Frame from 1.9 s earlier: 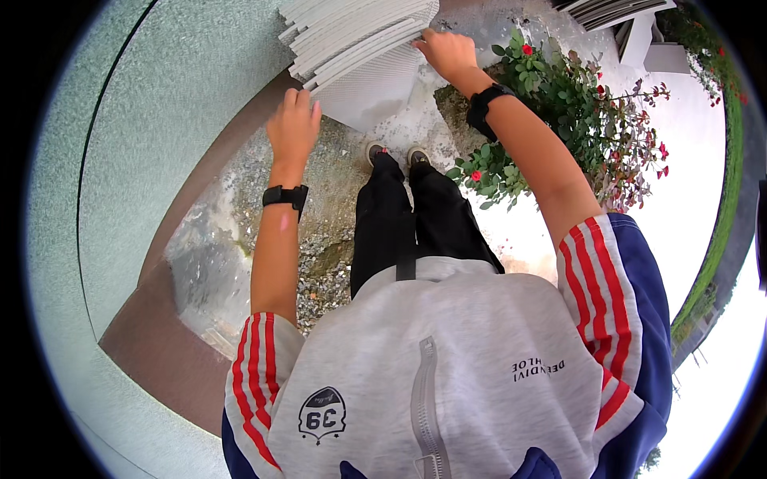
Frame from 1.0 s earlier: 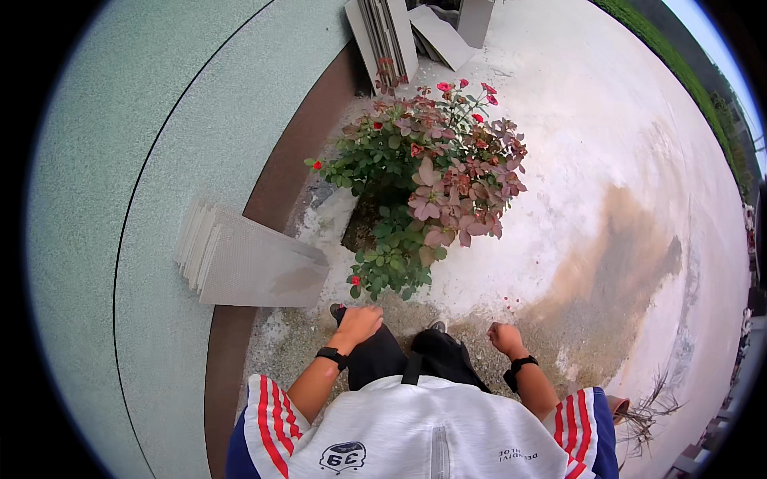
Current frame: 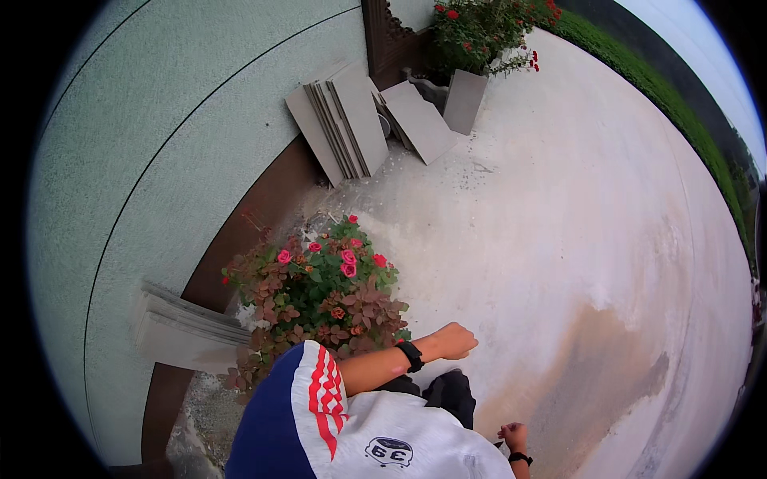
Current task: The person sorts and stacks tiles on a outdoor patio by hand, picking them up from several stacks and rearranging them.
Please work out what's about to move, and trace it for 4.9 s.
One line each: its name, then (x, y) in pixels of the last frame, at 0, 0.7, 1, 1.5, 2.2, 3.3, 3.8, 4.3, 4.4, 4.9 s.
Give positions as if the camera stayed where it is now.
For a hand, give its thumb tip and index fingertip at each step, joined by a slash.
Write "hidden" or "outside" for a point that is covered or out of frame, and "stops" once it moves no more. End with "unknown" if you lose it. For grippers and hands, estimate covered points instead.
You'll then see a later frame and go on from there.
grey rectangular tile: (361, 120) (361, 120) (361, 120) (361, 120) (359, 118) (393, 135) (395, 128) (443, 174) (456, 187) (519, 256)
left hand: (463, 350)/(460, 346) (412, 263)/(404, 265) (405, 186)/(398, 188) (381, 104)/(374, 104) (343, 93)/(333, 90) (385, 113)/(383, 112) (395, 112)/(395, 114) (478, 151)/(479, 151) (495, 165)/(496, 165) (559, 236)/(564, 236)
right hand: (502, 427)/(502, 430) (525, 201)/(526, 205) (498, 171)/(499, 174) (438, 103)/(437, 104) (376, 81)/(365, 77) (403, 92)/(401, 93) (397, 89)/(396, 87) (439, 129)/(438, 129) (452, 144)/(451, 144) (518, 237)/(517, 237)

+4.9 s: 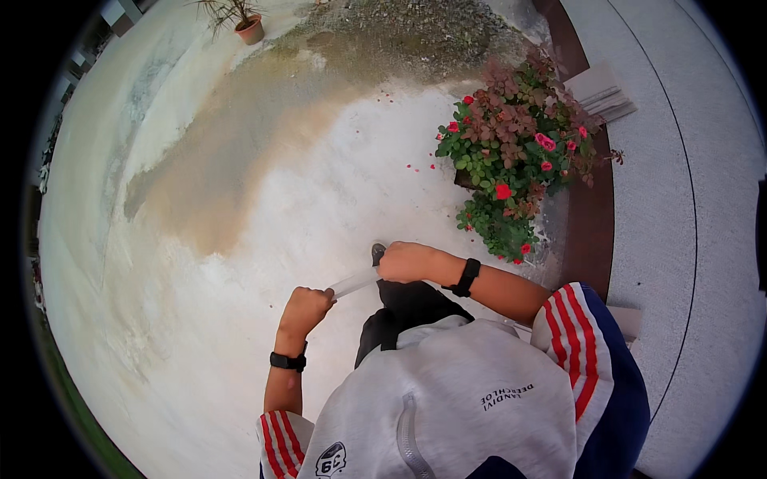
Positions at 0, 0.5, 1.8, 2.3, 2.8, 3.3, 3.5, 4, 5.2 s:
grey rectangular tile: (355, 281) (305, 178) (468, 38) (511, 45) (547, 64) (562, 82) (562, 85) (566, 89) (578, 97)
left hand: (331, 300)/(323, 302) (286, 150)/(275, 147) outside (525, 5)/(524, 4) (565, 29)/(565, 29) (579, 53)/(580, 53) (581, 58)/(583, 58) (587, 63)/(588, 63) (603, 72)/(604, 70)
right hand: (398, 272)/(400, 272) (348, 132)/(352, 130) (500, 10)/(503, 12) (540, 23)/(543, 25) (575, 48)/(576, 47) (592, 69)/(594, 68) (593, 74)/(595, 74) (598, 81)/(599, 82) (610, 97)/(614, 103)

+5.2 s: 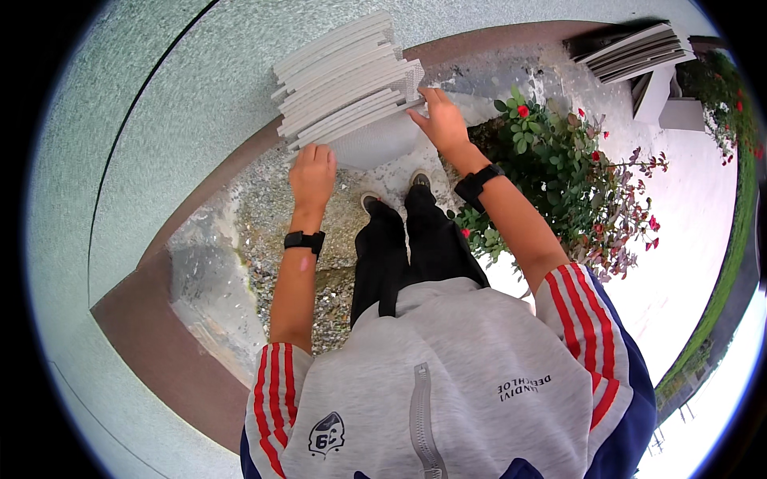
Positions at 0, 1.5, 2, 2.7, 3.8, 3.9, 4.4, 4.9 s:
left hand: (330, 152)/(324, 153) (272, 158)/(288, 146) (273, 147)/(295, 135) (291, 131)/(307, 131) (273, 138)/(307, 134) (277, 138)/(313, 135) (274, 141)/(311, 131) (277, 136)/(305, 127)
right hand: (412, 111)/(421, 95) (395, 113)/(411, 87) (393, 120)/(405, 89) (394, 119)/(408, 89) (390, 122)/(405, 93) (392, 123)/(409, 93) (395, 123)/(410, 93) (401, 119)/(418, 88)

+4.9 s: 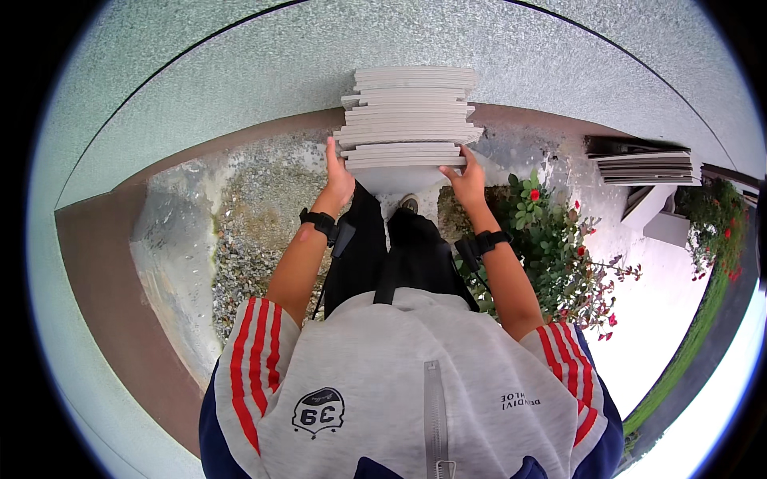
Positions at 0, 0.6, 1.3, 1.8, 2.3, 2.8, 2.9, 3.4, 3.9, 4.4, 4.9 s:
left hand: (326, 136)/(348, 137) (329, 151)/(352, 159) (346, 185)/(347, 191) (404, 285)/(395, 276) (468, 389)/(474, 381) (519, 398)/(522, 389) (534, 389)/(537, 381) (563, 339)/(557, 335) (604, 295)/(598, 292) (639, 272)/(633, 268) (683, 216)/(689, 204)
right hand: (439, 168)/(463, 145) (441, 168)/(468, 144) (418, 279)/(431, 267) (409, 362)/(412, 357) (436, 399)/(434, 397) (455, 415)/(451, 413) (458, 414)/(454, 413) (559, 381)/(557, 380) (624, 323)/(622, 322) (649, 274)/(647, 273) (688, 207)/(692, 197)

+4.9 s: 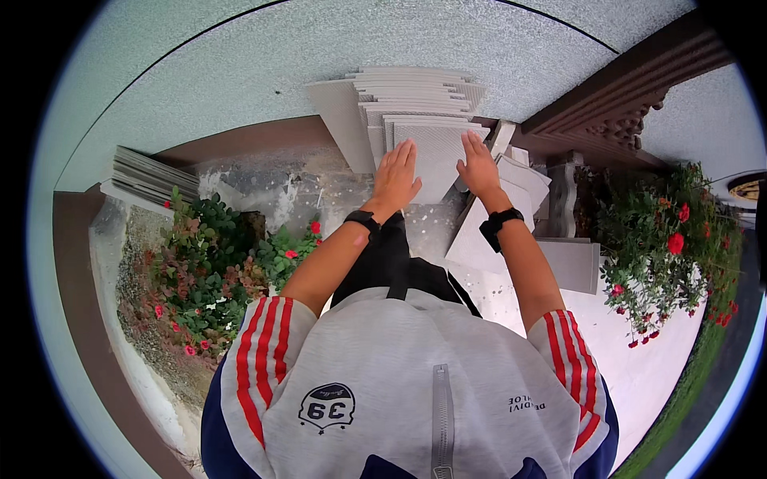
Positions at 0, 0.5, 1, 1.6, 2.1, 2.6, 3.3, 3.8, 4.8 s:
grey rectangular tile: (434, 162) (426, 167) (424, 174) (450, 209) (419, 235) (370, 302) (297, 380) (248, 399) (169, 340)
left hand: (416, 180)/(411, 146) (416, 167)/(410, 129) (415, 180)/(409, 145) (423, 211)/(420, 213) (396, 281)/(395, 282) (373, 369)/(375, 369) (293, 441)/(296, 443) (231, 440)/(232, 443) (142, 363)/(140, 363)
right hand: (462, 163)/(466, 137) (461, 154)/(460, 135) (458, 162)/(455, 148) (468, 214)/(473, 209) (437, 242)/(438, 239) (360, 322)/(359, 320) (276, 414)/(275, 413) (217, 416)/(217, 415) (142, 352)/(142, 351)

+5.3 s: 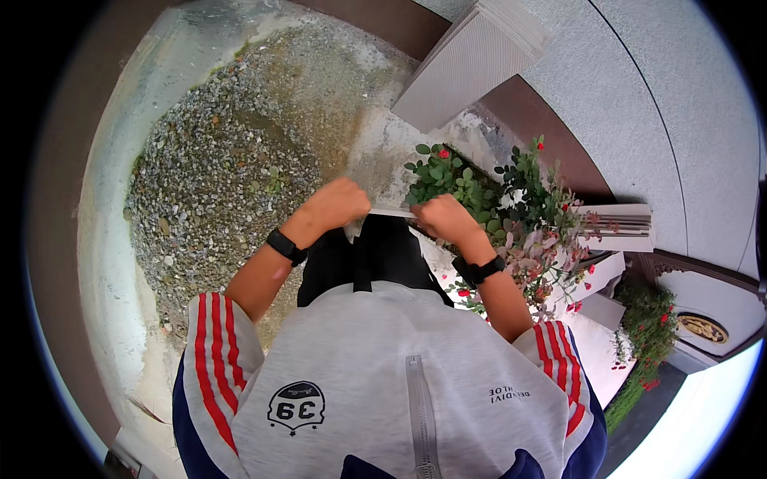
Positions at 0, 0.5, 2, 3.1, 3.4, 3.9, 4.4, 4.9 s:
grey rectangular tile: (391, 207) (421, 122) (354, 29) (351, 27) (351, 29) (348, 28) (352, 31) (355, 35)
left hand: (356, 207)/(350, 209) (388, 114)/(384, 114) (322, 28)/(316, 24) (317, 33)/(321, 27) (317, 34)/(321, 28) (318, 31)/(320, 26) (314, 41)/(322, 34) (314, 43)/(321, 37)
right hand: (418, 218)/(425, 217) (449, 139)/(453, 137) (365, 32)/(368, 31) (362, 34)/(362, 31) (362, 34)/(361, 31) (360, 32)/(358, 30) (364, 38)/(364, 36) (361, 45)/(362, 42)

